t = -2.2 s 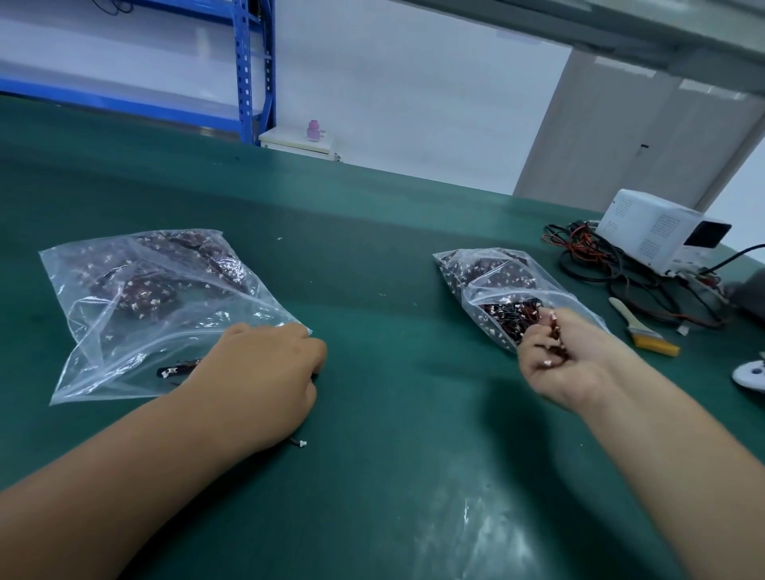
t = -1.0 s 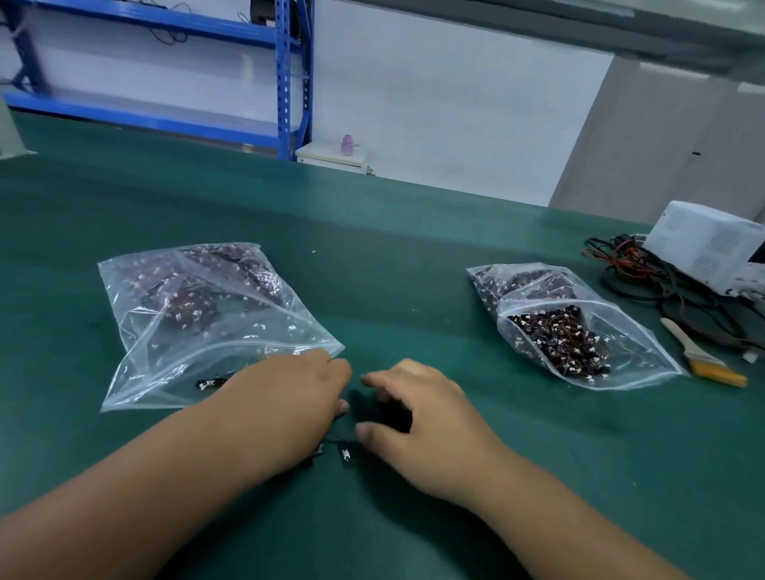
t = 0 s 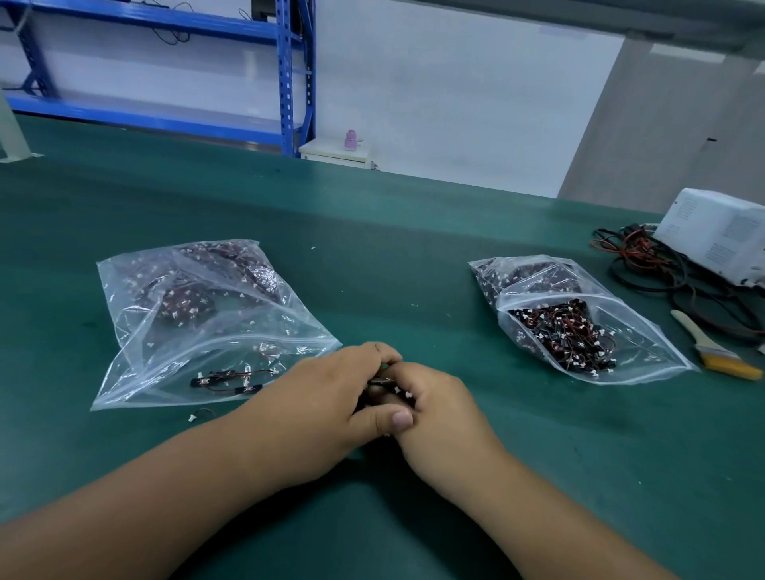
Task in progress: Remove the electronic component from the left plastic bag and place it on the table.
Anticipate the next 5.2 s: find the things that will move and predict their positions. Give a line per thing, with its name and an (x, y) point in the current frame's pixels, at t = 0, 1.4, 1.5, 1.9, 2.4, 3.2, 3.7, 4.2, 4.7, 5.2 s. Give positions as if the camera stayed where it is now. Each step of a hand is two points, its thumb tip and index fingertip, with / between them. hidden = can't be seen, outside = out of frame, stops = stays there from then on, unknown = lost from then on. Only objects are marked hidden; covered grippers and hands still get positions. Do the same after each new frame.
cluster of small black wired components: (388, 390) (428, 391) (427, 390) (427, 398) (424, 389) (423, 389) (425, 388) (421, 377) stops
left hand: (417, 414)/(408, 365) (331, 405)/(344, 401) (334, 396)/(351, 395) (353, 412)/(339, 397) (349, 396)/(363, 395) (352, 401)/(344, 400) (382, 409)/(366, 386) (401, 430)/(401, 368) (393, 414)/(406, 365) (365, 397)/(350, 398)
right hand: (377, 398)/(363, 398) (437, 369)/(436, 353) (438, 359)/(439, 354) (440, 342)/(437, 338) (439, 341)/(431, 340) (436, 389)/(443, 399) (436, 351)/(432, 368) (427, 381)/(419, 378) (460, 385)/(426, 358) (442, 385)/(452, 391)

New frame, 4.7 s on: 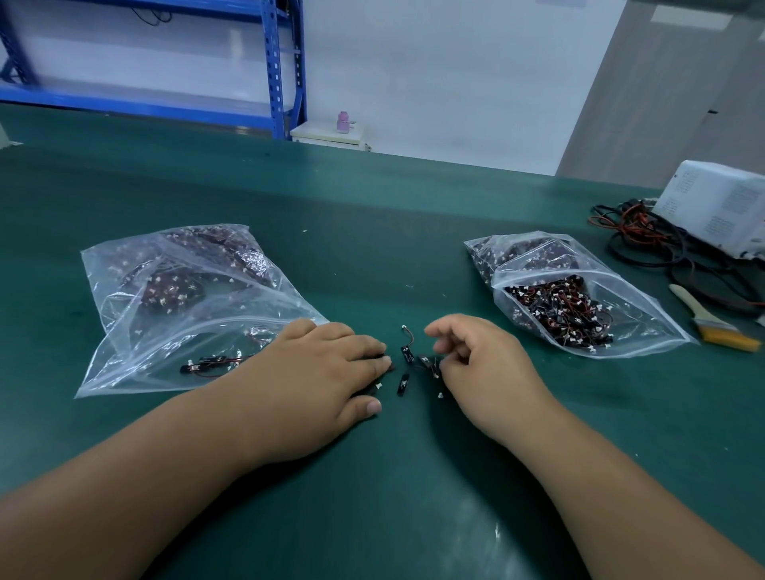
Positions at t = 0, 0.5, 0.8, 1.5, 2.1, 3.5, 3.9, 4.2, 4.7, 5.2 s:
tangle of small black wired components: hidden hidden hidden (307, 440) (307, 440) hidden (322, 403) (295, 439) (285, 443) (275, 447)
left hand: (387, 394)/(400, 345) (358, 378)/(343, 380) (363, 380)/(345, 380) (366, 358)/(345, 360) (358, 361)/(383, 350) (375, 401)/(406, 387) (348, 432)/(346, 390) (359, 402)/(355, 396) (383, 417)/(384, 375) (336, 402)/(334, 399)
right hand: (455, 364)/(420, 338) (437, 364)/(447, 370) (446, 350)/(451, 361) (428, 386)/(404, 380) (452, 378)/(450, 385) (389, 415)/(408, 414) (483, 356)/(474, 357) (474, 359)/(462, 350) (382, 397)/(407, 409) (453, 312)/(427, 351)

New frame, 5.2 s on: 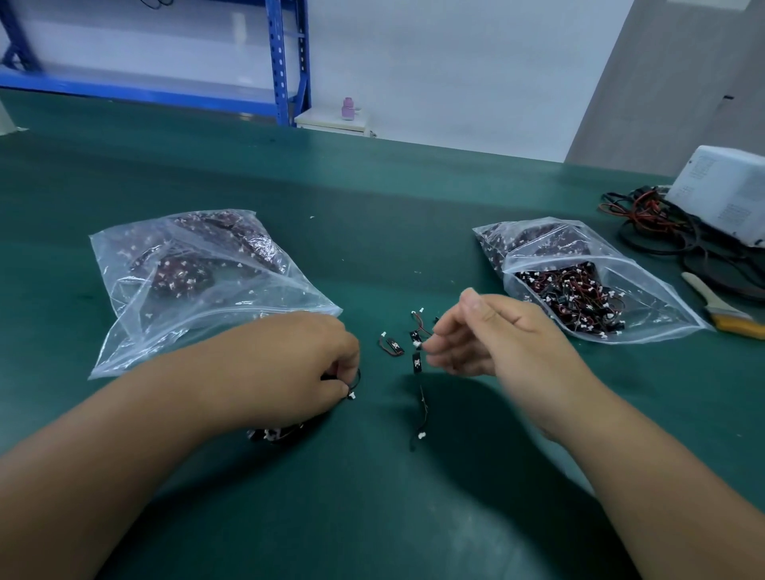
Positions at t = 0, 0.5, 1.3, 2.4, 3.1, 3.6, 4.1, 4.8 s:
tangle of small black wired components: (287, 428) (331, 417) (331, 417) (331, 417) (331, 417) (340, 404) (337, 400) (331, 424)
left hand: (346, 385)/(345, 383) (389, 359)/(389, 356) (393, 353)/(396, 342) (391, 422)/(378, 413) (386, 398)/(385, 377) (366, 403)/(360, 396) (361, 423)/(356, 384) (410, 371)/(395, 366)
right hand: (466, 294)/(438, 335) (403, 360)/(410, 361) (453, 361)/(436, 364) (446, 337)/(449, 343) (461, 338)/(468, 343) (463, 341)/(462, 324) (459, 343)/(458, 330) (460, 342)/(459, 330)

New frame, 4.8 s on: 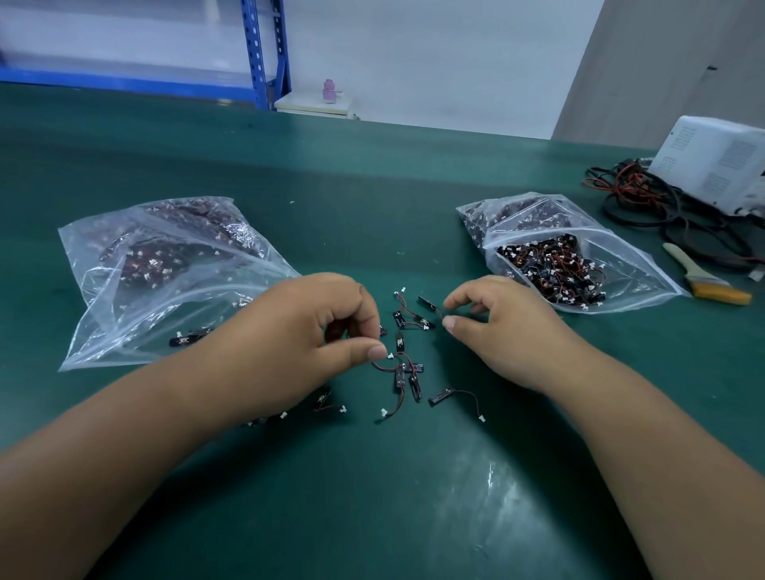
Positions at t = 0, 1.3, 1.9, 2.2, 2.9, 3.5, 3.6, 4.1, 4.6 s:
left hand: (389, 348)/(373, 343) (337, 366)/(352, 330) (367, 368)/(377, 338) (371, 369)/(390, 318) (372, 372)/(392, 324) (372, 372)/(390, 324) (372, 372)/(390, 324) (374, 379)/(390, 329) (374, 380)/(385, 335)
right hand: (442, 319)/(442, 308) (429, 380)/(421, 280) (447, 288)/(425, 276) (444, 326)/(416, 296) (434, 337)/(411, 315) (432, 324)/(436, 318) (438, 321)/(445, 324) (437, 367)/(410, 327) (431, 380)/(409, 301)

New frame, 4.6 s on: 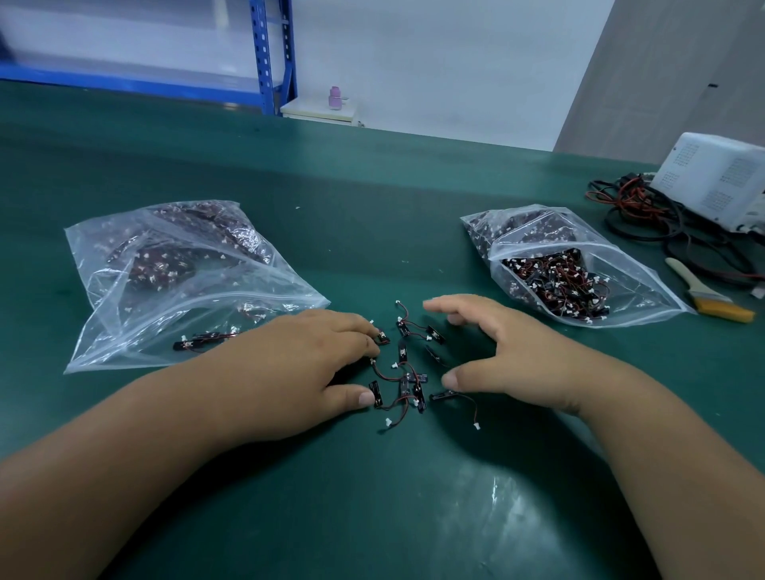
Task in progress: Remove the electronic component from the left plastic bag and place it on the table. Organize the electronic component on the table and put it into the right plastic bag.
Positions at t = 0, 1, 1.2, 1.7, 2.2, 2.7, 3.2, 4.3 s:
tangle of small black wired components: hidden hidden hidden hidden (335, 366) (352, 363) (373, 358) (348, 391)
left hand: (379, 390)/(390, 344) (319, 341)/(288, 349) (328, 343)/(288, 350) (345, 352)/(295, 352) (349, 365)/(338, 353) (354, 358)/(348, 355) (384, 362)/(380, 356) (377, 359)/(358, 355)
right hand: (436, 391)/(415, 311) (404, 328)/(432, 349) (434, 336)/(473, 356) (541, 223)/(563, 243) (415, 327)/(429, 334) (372, 369)/(377, 361) (376, 358)/(389, 373) (389, 356)/(391, 349)

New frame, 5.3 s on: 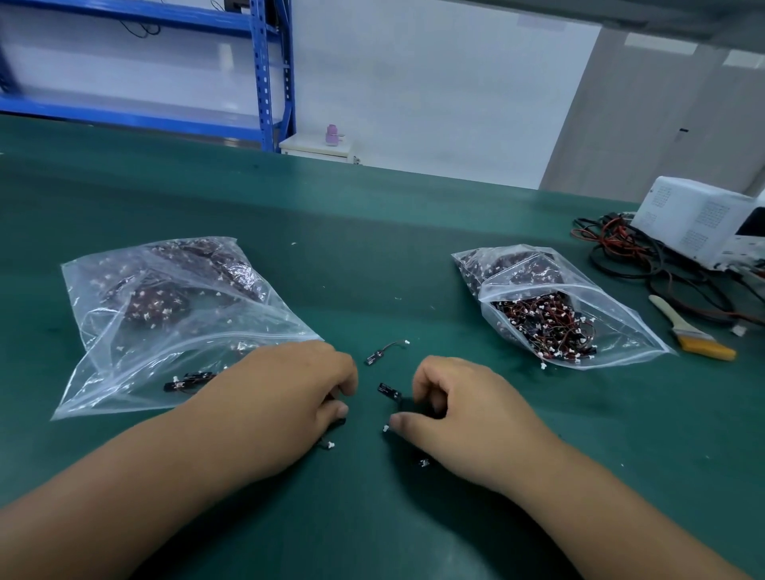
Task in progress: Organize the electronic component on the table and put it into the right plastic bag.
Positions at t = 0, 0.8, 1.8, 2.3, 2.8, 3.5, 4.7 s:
tangle of small black wired components: (330, 428) (333, 426) (362, 415) (354, 426) (340, 423) (325, 402) (351, 443)
left hand: (354, 400)/(354, 383) (350, 416)/(338, 411) (374, 399)/(373, 389) (368, 409)/(370, 397) (354, 396)/(352, 395) (346, 384)/(337, 385) (370, 428)/(368, 409)
right hand: (395, 423)/(421, 407) (417, 421)/(429, 414) (365, 416)/(375, 410) (404, 401)/(426, 422) (454, 369)/(456, 388) (432, 359)/(453, 382) (361, 433)/(378, 437)

